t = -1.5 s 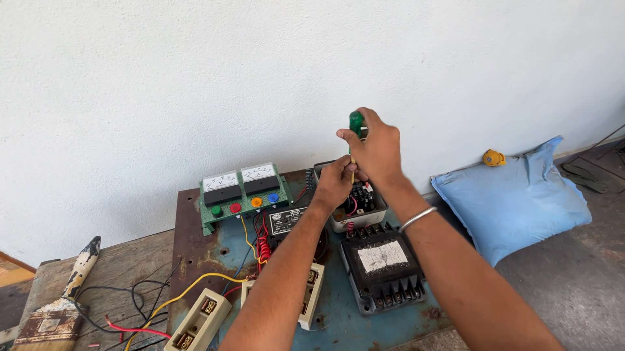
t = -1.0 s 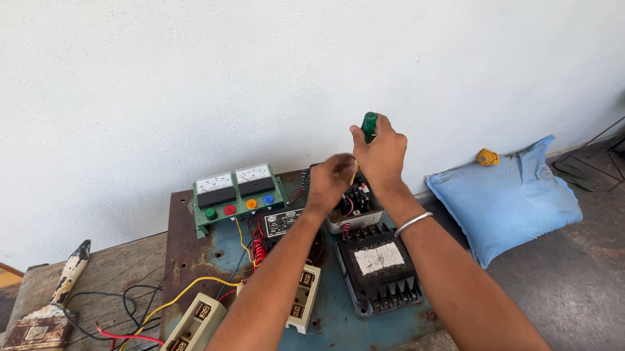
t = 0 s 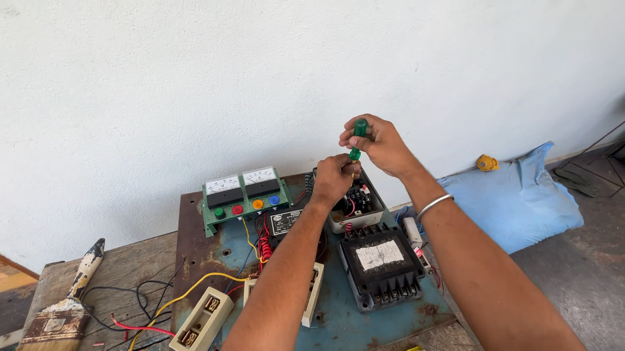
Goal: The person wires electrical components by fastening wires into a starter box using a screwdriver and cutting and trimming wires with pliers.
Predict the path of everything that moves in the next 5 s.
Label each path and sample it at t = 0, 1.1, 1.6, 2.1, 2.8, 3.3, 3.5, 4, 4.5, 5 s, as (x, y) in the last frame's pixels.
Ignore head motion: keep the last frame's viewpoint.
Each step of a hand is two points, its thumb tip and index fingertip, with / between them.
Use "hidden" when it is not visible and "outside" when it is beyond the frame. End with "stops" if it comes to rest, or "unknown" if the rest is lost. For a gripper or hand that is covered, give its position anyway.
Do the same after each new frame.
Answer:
green-handled screwdriver: (355, 153) (457, 260) (434, 293) (424, 296) (407, 206) (399, 210) (390, 210) (386, 207) (385, 202) (379, 208)
left hand: (355, 165)/(357, 170) (357, 222)/(365, 226) (361, 220)/(363, 219) (341, 221)/(345, 221) (350, 231)/(352, 232) (345, 236)/(349, 235) (347, 237)/(350, 235) (347, 237)/(348, 229) (348, 234)/(345, 230) (350, 233)/(344, 232)
right hand: (350, 138)/(346, 126) (474, 252)/(473, 232) (449, 285)/(448, 265) (439, 287)/(438, 266) (455, 167)/(429, 193) (444, 170)/(423, 197) (427, 171)/(410, 198) (411, 167)/(402, 192) (408, 160)/(402, 181) (395, 175)/(398, 200)

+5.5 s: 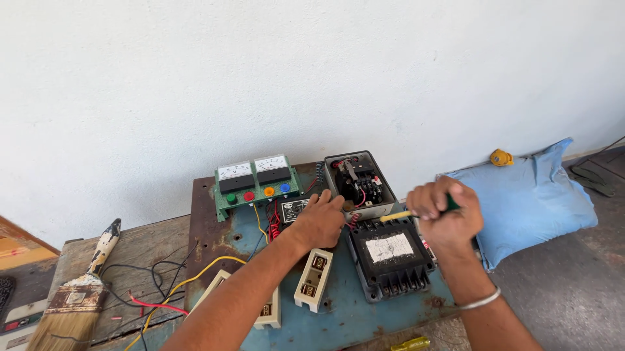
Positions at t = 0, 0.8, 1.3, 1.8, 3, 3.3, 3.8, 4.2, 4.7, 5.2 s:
green-handled screwdriver: (420, 211) (434, 338) outside outside outside stops
short red wire: (164, 306) (164, 306) (164, 306) (197, 332) (307, 320) (323, 320) (300, 301) (344, 303) (373, 302) (365, 339)
small yellow tester screwdriver: (407, 346) (407, 346) (407, 346) (407, 346) (407, 346) (406, 348) (394, 343) (374, 347) (381, 342) (394, 331)
left hand: (335, 234)/(333, 230) (310, 292)/(307, 285) outside outside (289, 306)/(304, 309) (327, 326)/(343, 316) (282, 289)/(300, 287) (342, 295)/(358, 296) (350, 340)/(351, 302) outside
right hand: (458, 185)/(446, 208) (464, 295)/(461, 311) outside/(405, 345) outside/(387, 347) outside outside/(383, 350) outside/(403, 347) outside outside outside

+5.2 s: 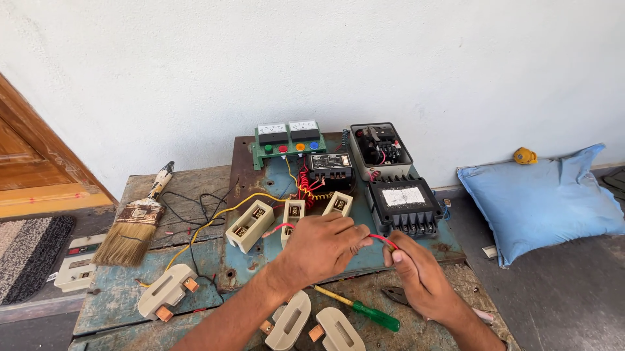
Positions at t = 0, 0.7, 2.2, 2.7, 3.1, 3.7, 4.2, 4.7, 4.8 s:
short red wire: (366, 235) (341, 249) (369, 241) (367, 237) (331, 250) (333, 245) (358, 235) (378, 237) (382, 233)
small yellow tester screwdriver: (392, 246) (376, 245) (380, 238) (381, 230) (382, 234) (383, 240) (377, 223) (375, 249) (379, 246)
left hand: (367, 248)/(364, 234) (359, 278)/(359, 266) (365, 240)/(374, 232) (367, 226)/(369, 223) (365, 240)/(377, 228) (363, 244)/(372, 233) (364, 248)/(346, 239) (388, 228)/(382, 220) (383, 214)/(382, 213)
right hand: (395, 253)/(389, 264) (384, 245)/(386, 245) (384, 250)/(379, 229) (392, 246)/(385, 219) (386, 238)/(387, 230) (385, 246)/(380, 229) (386, 233)/(383, 216) (384, 256)/(384, 245) (398, 258)/(388, 239)

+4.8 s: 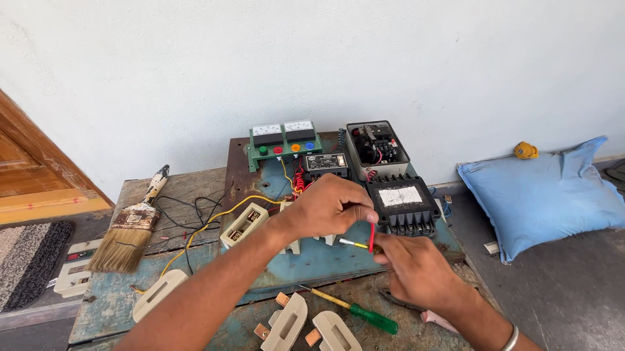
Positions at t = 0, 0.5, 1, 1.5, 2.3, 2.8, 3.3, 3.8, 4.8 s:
short red wire: (372, 236) (362, 228) (389, 220) (382, 258) (369, 220) (362, 199) (363, 287) (364, 215) (352, 232)
small yellow tester screwdriver: (371, 248) (359, 227) (388, 219) (379, 258) (366, 220) (358, 198) (362, 287) (372, 228) (358, 235)
left hand: (372, 217)/(371, 215) (364, 249)/(350, 251) (378, 225)/(382, 229) (366, 235)/(378, 246) (355, 256)/(358, 252) (353, 205)/(354, 213) (332, 277)/(347, 283) (352, 215)/(350, 221) (339, 226)/(349, 247)
right hand: (389, 260)/(379, 241) (374, 239)/(368, 226) (406, 229)/(397, 210) (407, 272)/(392, 259) (394, 263)/(378, 258) (378, 214)/(373, 197) (382, 293)/(375, 290) (379, 217)/(362, 234) (365, 236)/(359, 236)

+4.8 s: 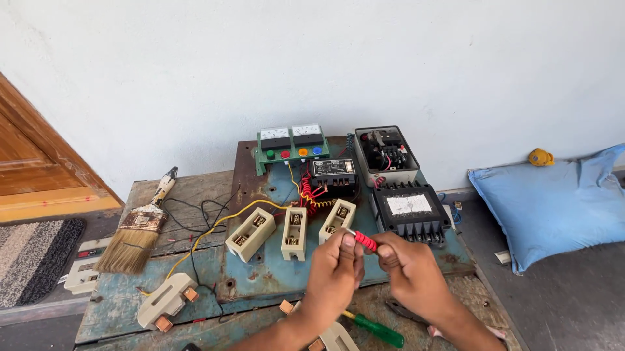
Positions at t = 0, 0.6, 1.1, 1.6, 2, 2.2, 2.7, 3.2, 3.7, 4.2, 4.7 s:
short red wire: (365, 241) (356, 220) (355, 219) (358, 232) (355, 226) (314, 194) (337, 210) (348, 218) (332, 213) (385, 238) (377, 226)
small yellow tester screwdriver: (371, 245) (362, 223) (362, 221) (375, 245) (371, 254) (373, 286) (379, 302) (411, 261) (445, 281) (439, 236) (429, 233)
left hand: (352, 235)/(361, 256) (342, 218)/(351, 229) (341, 213)/(356, 229) (363, 237)/(369, 237) (358, 227)/(366, 230) (308, 197)/(324, 193) (330, 211)/(341, 207) (347, 220)/(356, 219) (335, 216)/(334, 211) (378, 241)/(380, 235) (359, 231)/(364, 222)
right hand: (379, 246)/(372, 245) (384, 234)/(378, 214) (376, 230)/(368, 210) (367, 249)/(380, 237) (387, 256)/(363, 244) (383, 280)/(367, 281) (381, 312)/(380, 294) (410, 257)/(392, 256) (421, 277)/(427, 262) (415, 222)/(405, 219) (423, 211)/(407, 211)

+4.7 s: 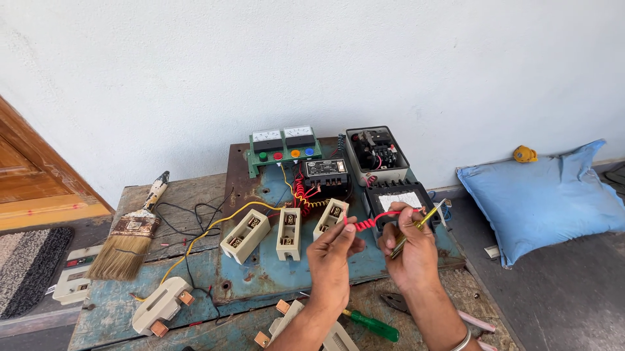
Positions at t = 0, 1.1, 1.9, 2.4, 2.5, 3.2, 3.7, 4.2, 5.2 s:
short red wire: (366, 224) (377, 171) (382, 164) (396, 190) (397, 193) (388, 205) (404, 204) (396, 172) (392, 223)
small yellow tester screwdriver: (417, 229) (393, 165) (400, 162) (405, 162) (405, 166) (403, 174) (413, 165) (396, 190) (401, 186)
left hand: (349, 230)/(353, 221) (371, 168)/(369, 168) (380, 151)/(378, 159) (380, 142)/(379, 153) (379, 146)/(379, 158) (372, 157)/(374, 157) (370, 140)/(381, 136) (390, 155)/(391, 159) (346, 149)/(357, 150)
right hand: (410, 208)/(394, 208) (388, 177)/(392, 173) (386, 168)/(390, 169) (385, 166)/(386, 172) (387, 170)/(388, 176) (383, 177)/(380, 181) (393, 169)/(389, 178) (395, 181)/(401, 180) (384, 187)/(375, 195)

